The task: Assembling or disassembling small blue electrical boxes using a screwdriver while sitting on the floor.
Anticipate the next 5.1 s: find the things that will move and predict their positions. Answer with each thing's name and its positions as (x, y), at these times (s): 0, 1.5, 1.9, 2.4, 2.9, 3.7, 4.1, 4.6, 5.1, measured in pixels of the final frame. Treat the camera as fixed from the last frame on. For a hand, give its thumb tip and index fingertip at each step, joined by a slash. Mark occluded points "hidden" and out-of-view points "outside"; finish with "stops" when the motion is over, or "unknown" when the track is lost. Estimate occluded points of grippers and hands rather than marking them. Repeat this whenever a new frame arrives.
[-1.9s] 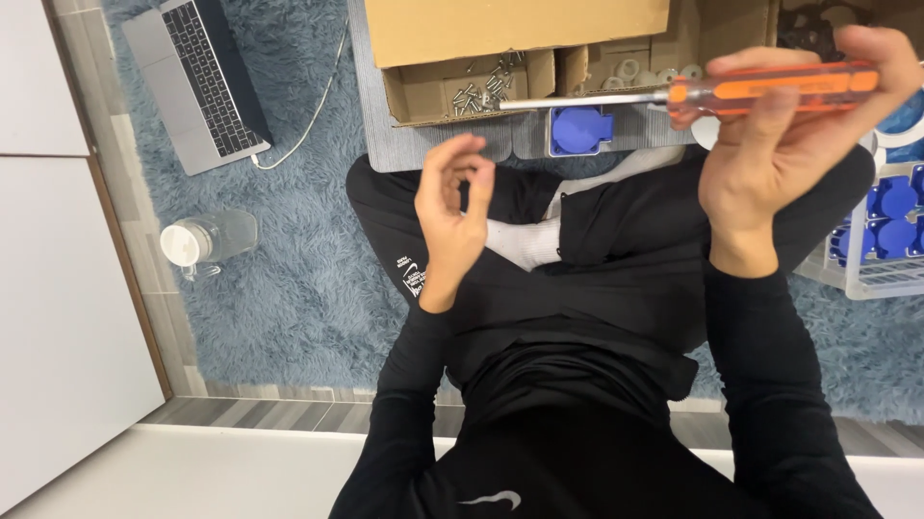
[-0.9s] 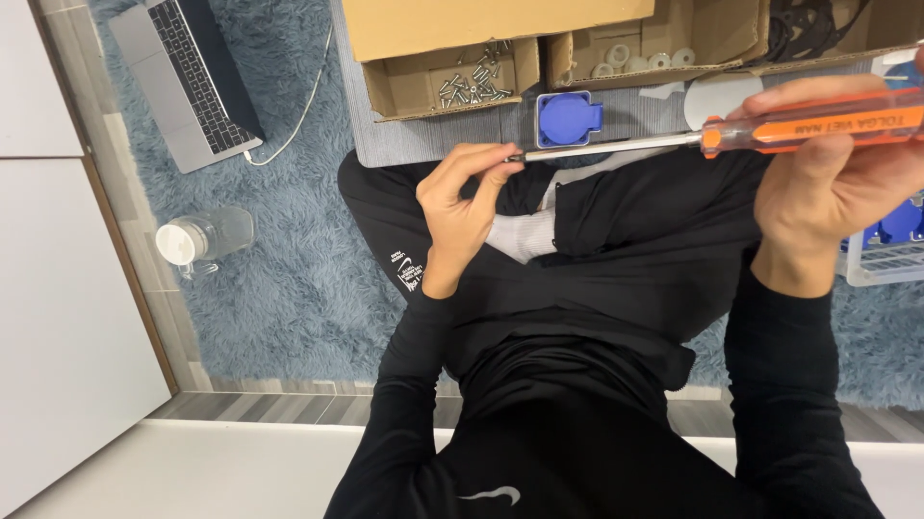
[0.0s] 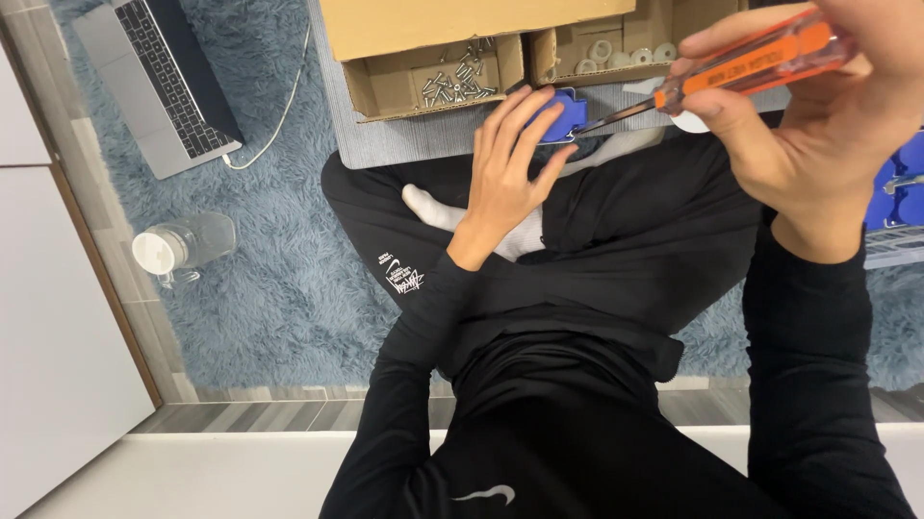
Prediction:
orange-handled screwdriver: (707, 81) (691, 82) (683, 73) (680, 76) (682, 77) (683, 87) (672, 102) (673, 101) (661, 92)
right hand: (682, 83)/outside (613, 84)/outside (681, 120)/outside (619, 94)/outside (683, 116)/(715, 1) (580, 113)/outside (689, 144)/(690, 36) (576, 119)/(702, 20) (667, 127)/(675, 18)

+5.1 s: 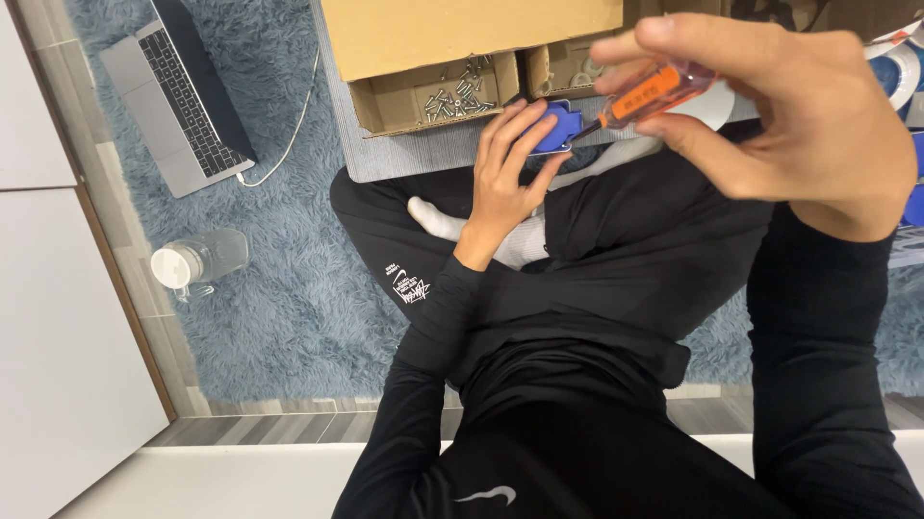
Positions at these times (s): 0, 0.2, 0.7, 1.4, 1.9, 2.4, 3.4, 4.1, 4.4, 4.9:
orange-handled screwdriver: (640, 98) (642, 98) (648, 113) (644, 95) (635, 123) (633, 115) (556, 87) (548, 72) (581, 72) (666, 134)
blue-lidded electrical box: (554, 127) (554, 127) (555, 125) (554, 127) (556, 126) (556, 127) (554, 127) (539, 132) (529, 136) (529, 136)
small metal screw: hidden hidden hidden hidden hidden hidden hidden hidden (443, 73) (477, 139)
left hand: (567, 152)/(552, 117) (567, 153)/(552, 116) (565, 156)/(554, 117) (567, 152)/(552, 117) (567, 152)/(555, 116) (569, 151)/(553, 119) (573, 149)/(557, 116) (534, 173)/(554, 138) (513, 179)/(515, 154) (461, 165)/(451, 118)
right hand: (650, 132)/(645, 30) (615, 115)/(642, 26) (556, 132)/(650, 45) (613, 119)/(663, 19) (662, 144)/(633, 81) (599, 146)/(668, 64) (573, 90)/(640, 59) (545, 83)/(593, 44) (605, 76)/(675, 46) (727, 127)/(802, 103)

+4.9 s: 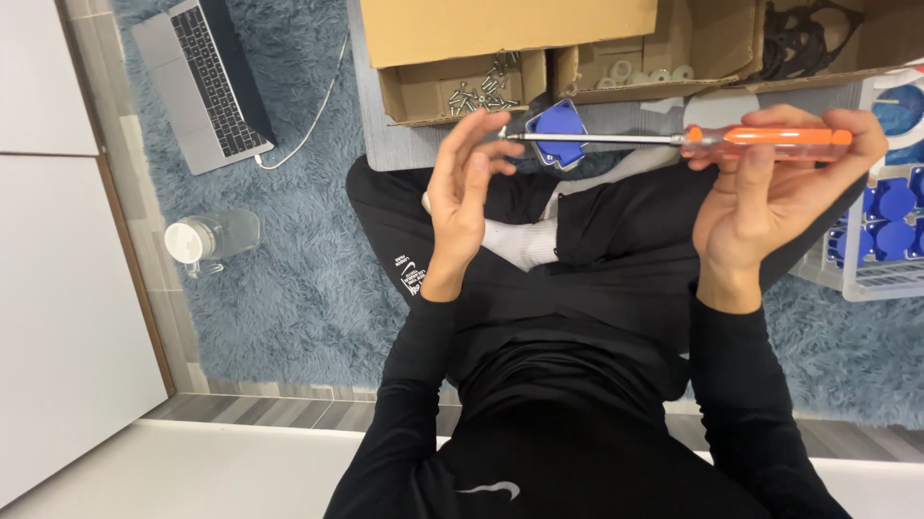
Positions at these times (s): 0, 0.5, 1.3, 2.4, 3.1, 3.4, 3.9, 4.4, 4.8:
orange-handled screwdriver: (693, 140) (702, 166) (713, 181) (700, 80) (679, 75) (669, 82) (667, 95) (661, 93) (658, 109)
small metal screw: (504, 134) (522, 170) (535, 181) (579, 130) (585, 131) (584, 130) (586, 137) stops
left hand: (486, 159)/(480, 111) (514, 175)/(515, 164) (526, 191)/(523, 183) (587, 166)/(540, 117) (583, 159)/(539, 116) (580, 159)/(541, 114) (575, 166)/(545, 113) stops
right hand: (755, 137)/(834, 116) (768, 160)/(848, 138) (760, 187)/(853, 161) (691, 84)/outside (618, 55)/outside (658, 114)/(669, 23) (622, 102)/(670, 32) (644, 123)/(664, 34) (624, 134)/(655, 62)

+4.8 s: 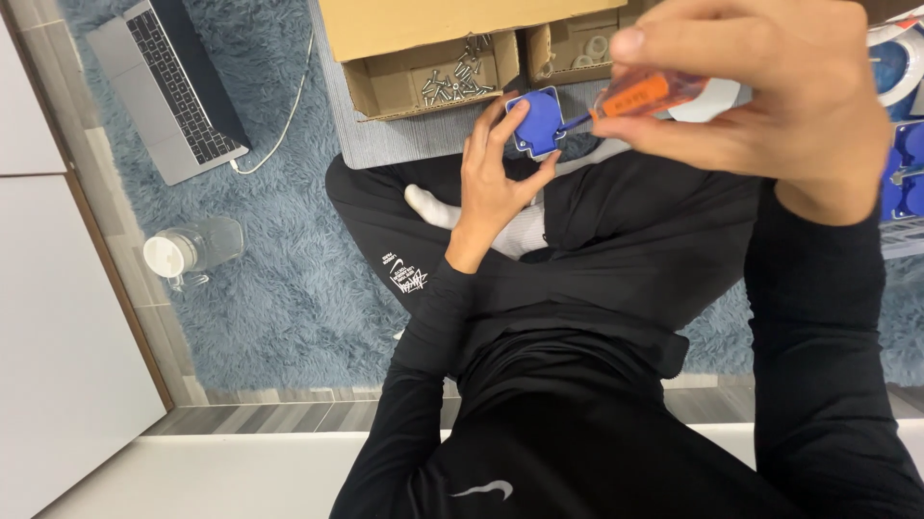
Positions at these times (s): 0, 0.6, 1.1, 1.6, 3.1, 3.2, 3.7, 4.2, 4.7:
orange-handled screwdriver: (630, 98) (623, 79) (624, 91) (627, 97) (620, 119) (612, 118) (629, 91) (626, 111) (621, 109)
right hand: (597, 125)/(621, 50) (572, 103)/(610, 29) (596, 117)/(610, 42) (531, 106)/(631, 21) (640, 130)/(614, 72) (630, 133)/(610, 72) (576, 84)/(658, 31) (607, 149)/(636, 58) (578, 130)/(641, 46)

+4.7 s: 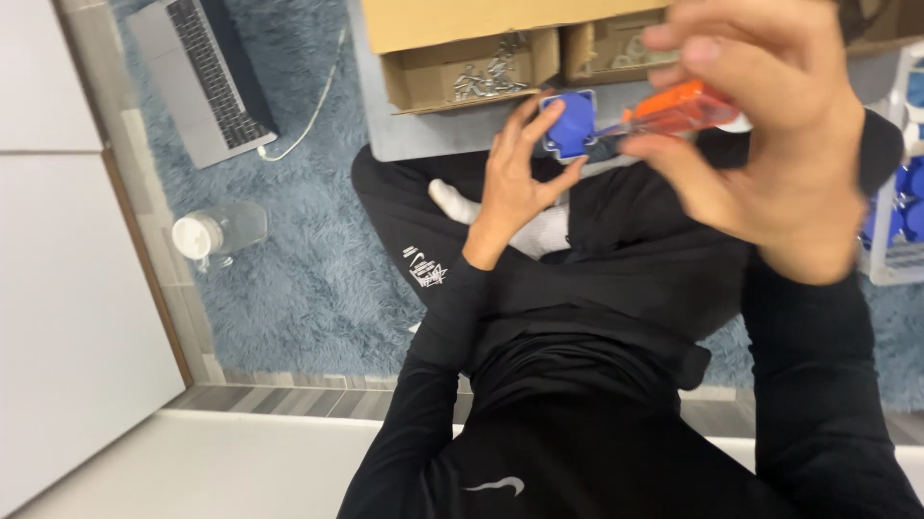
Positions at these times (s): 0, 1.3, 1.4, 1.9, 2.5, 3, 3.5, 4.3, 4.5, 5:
orange-handled screwdriver: (664, 111) (627, 78) (588, 65) (591, 64) (721, 161) (695, 206) (693, 231) (789, 148) (778, 88) (721, 70)
small metal screw: hidden hidden hidden (444, 62) (521, 148) (524, 207) (544, 239) (595, 188) (626, 158) (624, 149)
left hand: (581, 163)/(555, 105) (580, 176)/(566, 119) (578, 179)/(567, 120) (559, 177)/(575, 126) (526, 187)/(504, 145) (529, 217)/(531, 197) (536, 244)/(542, 231) (580, 160)/(552, 111) (586, 143)/(553, 94) (591, 143)/(559, 99)
right hand: (616, 131)/(692, 46) (663, 81)/(743, 15) (612, 67)/(675, 27) (618, 66)/(683, 25) (791, 162)/(870, 143) (748, 211)/(822, 192) (723, 238)/(805, 206) (780, 129)/outside (786, 58)/outside (723, 80)/(775, 28)

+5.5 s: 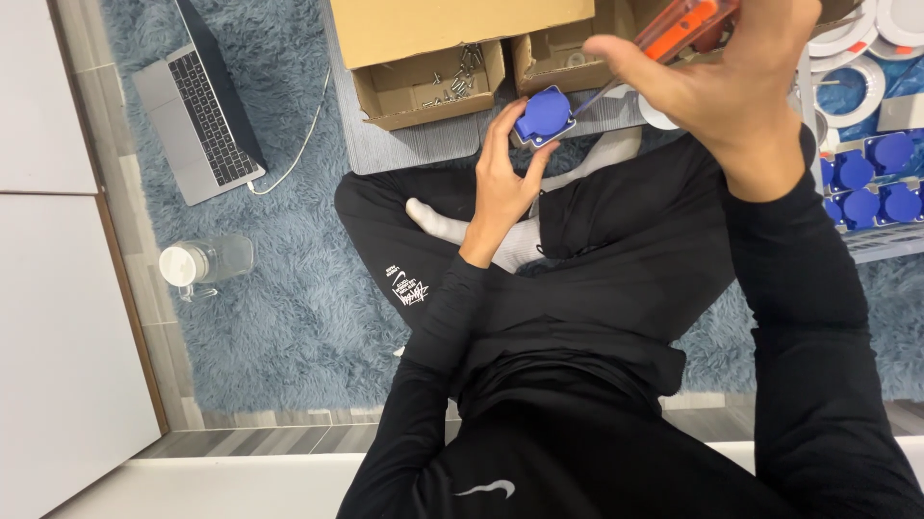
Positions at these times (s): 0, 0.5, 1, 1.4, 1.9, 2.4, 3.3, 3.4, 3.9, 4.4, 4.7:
orange-handled screwdriver: (642, 52) (645, 58) (648, 48) (644, 38) (649, 41) (640, 46) (645, 46) (641, 57) (646, 61) (636, 75) (630, 62)

